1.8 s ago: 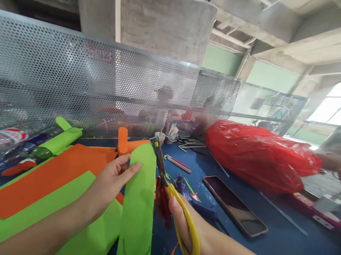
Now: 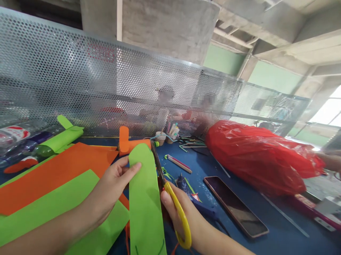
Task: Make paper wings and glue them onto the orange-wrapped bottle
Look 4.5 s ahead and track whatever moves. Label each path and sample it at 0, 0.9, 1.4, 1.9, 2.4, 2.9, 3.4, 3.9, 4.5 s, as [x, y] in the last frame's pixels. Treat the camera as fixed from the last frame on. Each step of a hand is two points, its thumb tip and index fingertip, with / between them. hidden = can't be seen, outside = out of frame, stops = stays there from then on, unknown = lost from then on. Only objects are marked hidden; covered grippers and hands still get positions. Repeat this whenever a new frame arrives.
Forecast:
green paper wing strip: [145, 202] [141, 187] [127, 194] [127, 198] [126, 196] [131, 197] [139, 199] [141, 199] [136, 198]
yellow and red scissors: [164, 186] [178, 172] [165, 192] [164, 191] [164, 191] [165, 189] [165, 187] stops
left hand: [146, 161]/[147, 157] [148, 169]/[146, 173] [139, 154]/[136, 156] [141, 159]/[137, 159] [141, 158]/[137, 157] [142, 158]/[137, 158] [144, 161]/[141, 162] [144, 161]/[143, 158] [143, 159]/[140, 160]
right hand: [156, 194]/[149, 196] [172, 173]/[161, 179] [169, 213]/[154, 207] [164, 210]/[152, 204] [165, 208]/[161, 207] [168, 202]/[164, 206] [168, 197]/[161, 205] [165, 193]/[163, 205] [166, 194]/[166, 207]

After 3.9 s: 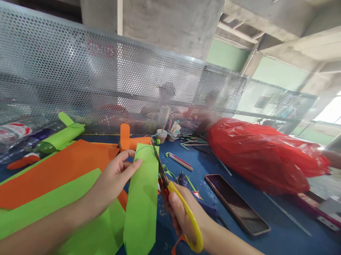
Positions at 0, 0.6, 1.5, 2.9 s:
green paper wing strip: [142, 196] [138, 195] [142, 195] [134, 199]
yellow and red scissors: [166, 184] [166, 184] [177, 184] [169, 186]
left hand: [145, 159]/[145, 155] [144, 157]/[142, 158] [153, 153]/[155, 156] [150, 163]/[152, 166]
right hand: [167, 191]/[165, 202] [167, 191]/[168, 204] [188, 214]/[163, 202] [172, 204]/[157, 197]

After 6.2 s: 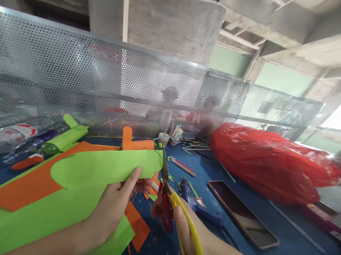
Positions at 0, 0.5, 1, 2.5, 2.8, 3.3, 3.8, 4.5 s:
green paper wing strip: [108, 168] [112, 173] [108, 168] [112, 139] [116, 138] [119, 138] [123, 139] [124, 141]
left hand: [141, 168]/[149, 176] [146, 172]/[149, 179] [144, 167]/[146, 176] [135, 154]/[136, 163] [133, 151]/[131, 166] [132, 151]/[131, 164] [137, 155]/[133, 171] [136, 154]/[134, 167]

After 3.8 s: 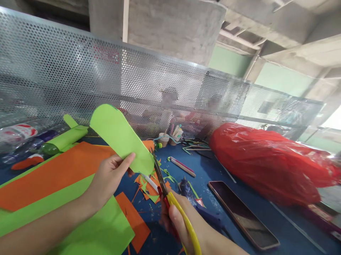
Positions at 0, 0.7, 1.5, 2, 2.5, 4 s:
green paper wing strip: [123, 140] [124, 141] [133, 179] [129, 232] [142, 203] [144, 205]
yellow and red scissors: [166, 196] [166, 194] [183, 173] [171, 178] hidden [163, 190]
left hand: [137, 155]/[133, 171] [136, 154]/[134, 168] [119, 139]/[139, 161] [155, 203]/[157, 206] [147, 162]/[150, 166] [147, 163]/[145, 173]
right hand: [169, 207]/[165, 217] [166, 197]/[164, 210] [174, 190]/[173, 186] [163, 188]/[163, 193] unknown

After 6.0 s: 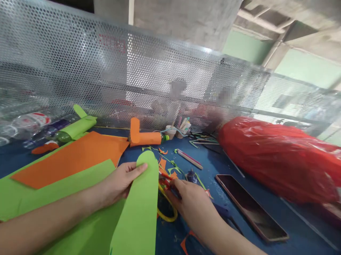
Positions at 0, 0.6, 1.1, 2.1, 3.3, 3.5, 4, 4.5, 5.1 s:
green paper wing strip: [141, 207] [141, 217] [155, 177] [159, 182] [157, 181] [158, 181] [158, 177] [158, 175] [157, 172]
yellow and red scissors: [165, 190] [164, 209] stops
left hand: [150, 164]/[150, 175] [152, 176]/[154, 182] [152, 178]/[152, 174] [154, 193]/[153, 182] [157, 201]/[163, 188] [158, 199]/[163, 188] [156, 195]/[159, 186] [155, 191]/[156, 187] [152, 188]/[150, 184]
right hand: [168, 190]/[167, 188] [156, 219]/[149, 217] [163, 187]/[167, 194] [163, 184]/[167, 185] [154, 201]/[154, 200] [154, 200]/[155, 201] [157, 195]/[158, 198] [158, 191]/[161, 196] [159, 188]/[163, 194]

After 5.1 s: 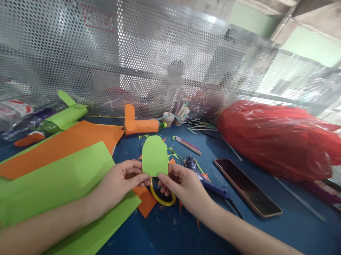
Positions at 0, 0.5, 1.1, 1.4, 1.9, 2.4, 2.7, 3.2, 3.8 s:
green paper wing strip: [155, 159] [155, 157] [157, 160] [158, 167] [152, 156] [152, 157] [151, 160] [155, 176] [148, 162]
left hand: [149, 175]/[148, 171] [148, 168]/[147, 168] [150, 177]/[150, 172] [155, 189]/[158, 182] [151, 173]/[150, 174] [143, 169]/[154, 164] [147, 164]/[150, 172] [145, 162]/[148, 170] [146, 163]/[147, 161]
right hand: [157, 175]/[161, 180] [159, 171]/[158, 181] [156, 180]/[156, 178] [153, 188]/[154, 188] [162, 169]/[161, 179] [162, 167]/[162, 177] [161, 171]/[159, 177] [163, 177]/[165, 179] [161, 177]/[165, 157]

